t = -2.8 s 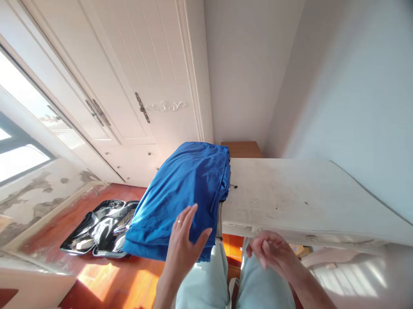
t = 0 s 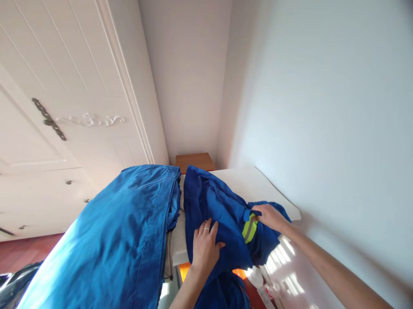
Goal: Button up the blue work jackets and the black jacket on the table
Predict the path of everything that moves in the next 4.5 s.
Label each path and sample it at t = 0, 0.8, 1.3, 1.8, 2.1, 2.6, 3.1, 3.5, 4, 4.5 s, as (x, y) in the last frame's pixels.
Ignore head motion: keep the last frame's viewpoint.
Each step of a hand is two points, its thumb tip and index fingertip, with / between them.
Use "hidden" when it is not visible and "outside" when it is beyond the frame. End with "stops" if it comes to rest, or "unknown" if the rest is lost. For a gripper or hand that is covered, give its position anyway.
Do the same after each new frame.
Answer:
blue work jacket with yellow reflective stripe: (225, 221) (225, 205) (230, 218) (244, 212) (242, 214) (240, 214) (237, 215) (232, 216) stops
right hand: (254, 225)/(246, 215) (208, 160)/(200, 153) (241, 208)/(236, 200) (220, 185)/(223, 181) (218, 190)/(221, 186) (229, 196)/(227, 193) (234, 199)/(230, 194) (225, 207)/(226, 206) (227, 206)/(226, 208) (226, 208)/(228, 210)

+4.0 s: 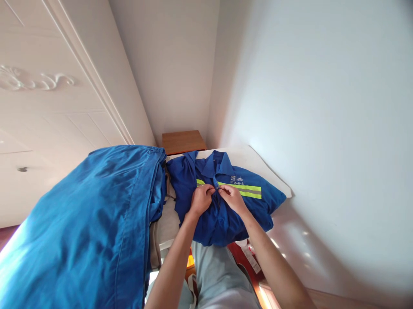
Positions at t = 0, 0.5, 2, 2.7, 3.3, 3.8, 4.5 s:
left hand: (212, 190)/(216, 192) (212, 190)/(214, 193) (214, 192)/(216, 193) (214, 191)/(215, 194) (212, 190)/(212, 197) (204, 183)/(206, 189) (208, 188)/(208, 189)
right hand: (219, 190)/(217, 191) (218, 192)/(219, 194) (216, 191)/(216, 191) (216, 192)/(216, 192) (218, 197)/(219, 199) (230, 187)/(230, 188) (218, 219)/(221, 227)

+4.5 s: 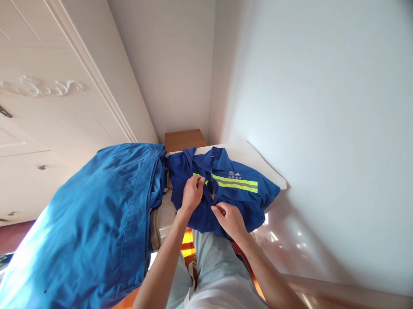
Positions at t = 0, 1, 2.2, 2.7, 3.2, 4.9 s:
left hand: (203, 179)/(203, 181) (206, 199)/(207, 203) (204, 196)/(206, 203) (203, 196)/(206, 194) (213, 209)/(209, 200) (200, 178)/(201, 169)
right hand: (212, 207)/(216, 215) (212, 202)/(208, 203) (212, 201)/(214, 207) (210, 201)/(216, 208) (209, 201)/(213, 206) (213, 162)/(213, 148)

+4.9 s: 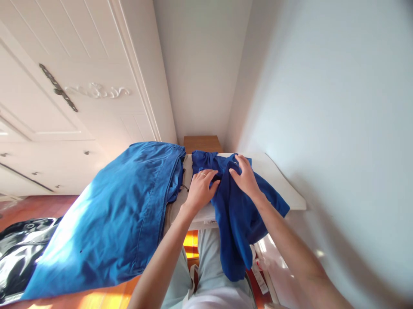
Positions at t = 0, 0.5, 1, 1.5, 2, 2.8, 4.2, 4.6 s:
blue work jacket with yellow reflective stripe: (236, 199) (236, 202) (244, 194) (246, 192) (240, 194) (234, 192) (233, 197) (230, 207)
left hand: (215, 181)/(217, 173) (213, 188)/(216, 182) (213, 207)/(217, 193) (239, 207)/(233, 188) (223, 178)/(222, 179) (186, 208)/(189, 199) (207, 200)/(210, 200) (211, 230)/(205, 215)
right hand: (229, 168)/(230, 155) (226, 196)/(220, 189) (225, 178)/(222, 175) (232, 191)/(231, 191) (259, 194)/(251, 181) (261, 191)/(262, 185) (229, 230)/(229, 215) (225, 234)/(225, 217)

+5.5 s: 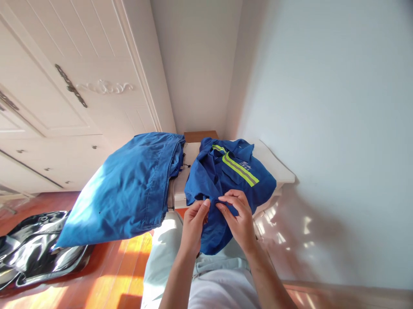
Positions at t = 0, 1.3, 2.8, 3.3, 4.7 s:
blue work jacket with yellow reflective stripe: (226, 182) (223, 184) (220, 182) (219, 182) (216, 185)
left hand: (209, 201)/(209, 212) (211, 209)/(212, 211) (210, 215)/(209, 214) (206, 214)/(204, 214) (203, 214)/(203, 212)
right hand: (221, 202)/(219, 199) (219, 210)/(216, 210) (214, 213)/(212, 216) (211, 214)/(210, 217) (232, 210)/(229, 216)

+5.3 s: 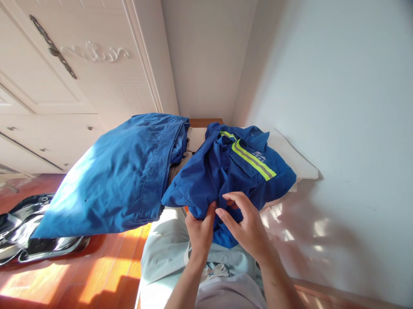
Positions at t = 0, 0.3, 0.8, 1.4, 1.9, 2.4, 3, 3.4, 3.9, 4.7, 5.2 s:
left hand: (215, 204)/(213, 208) (216, 202)/(212, 204) (216, 200)/(211, 202) (216, 197)/(212, 196) (211, 192)/(203, 193) (187, 196)/(185, 202) (196, 214)/(203, 215) (218, 178)/(219, 170) (222, 179)/(222, 173) (213, 173)/(217, 175) (202, 162)/(198, 173)
right hand: (221, 208)/(223, 196) (222, 200)/(218, 199) (220, 199)/(220, 196) (223, 199)/(222, 203) (218, 195)/(216, 195) (236, 192)/(233, 195) (251, 199)/(253, 184) (221, 177)/(221, 175) (223, 176)/(217, 178) (222, 172)/(219, 170) (221, 173)/(219, 173)

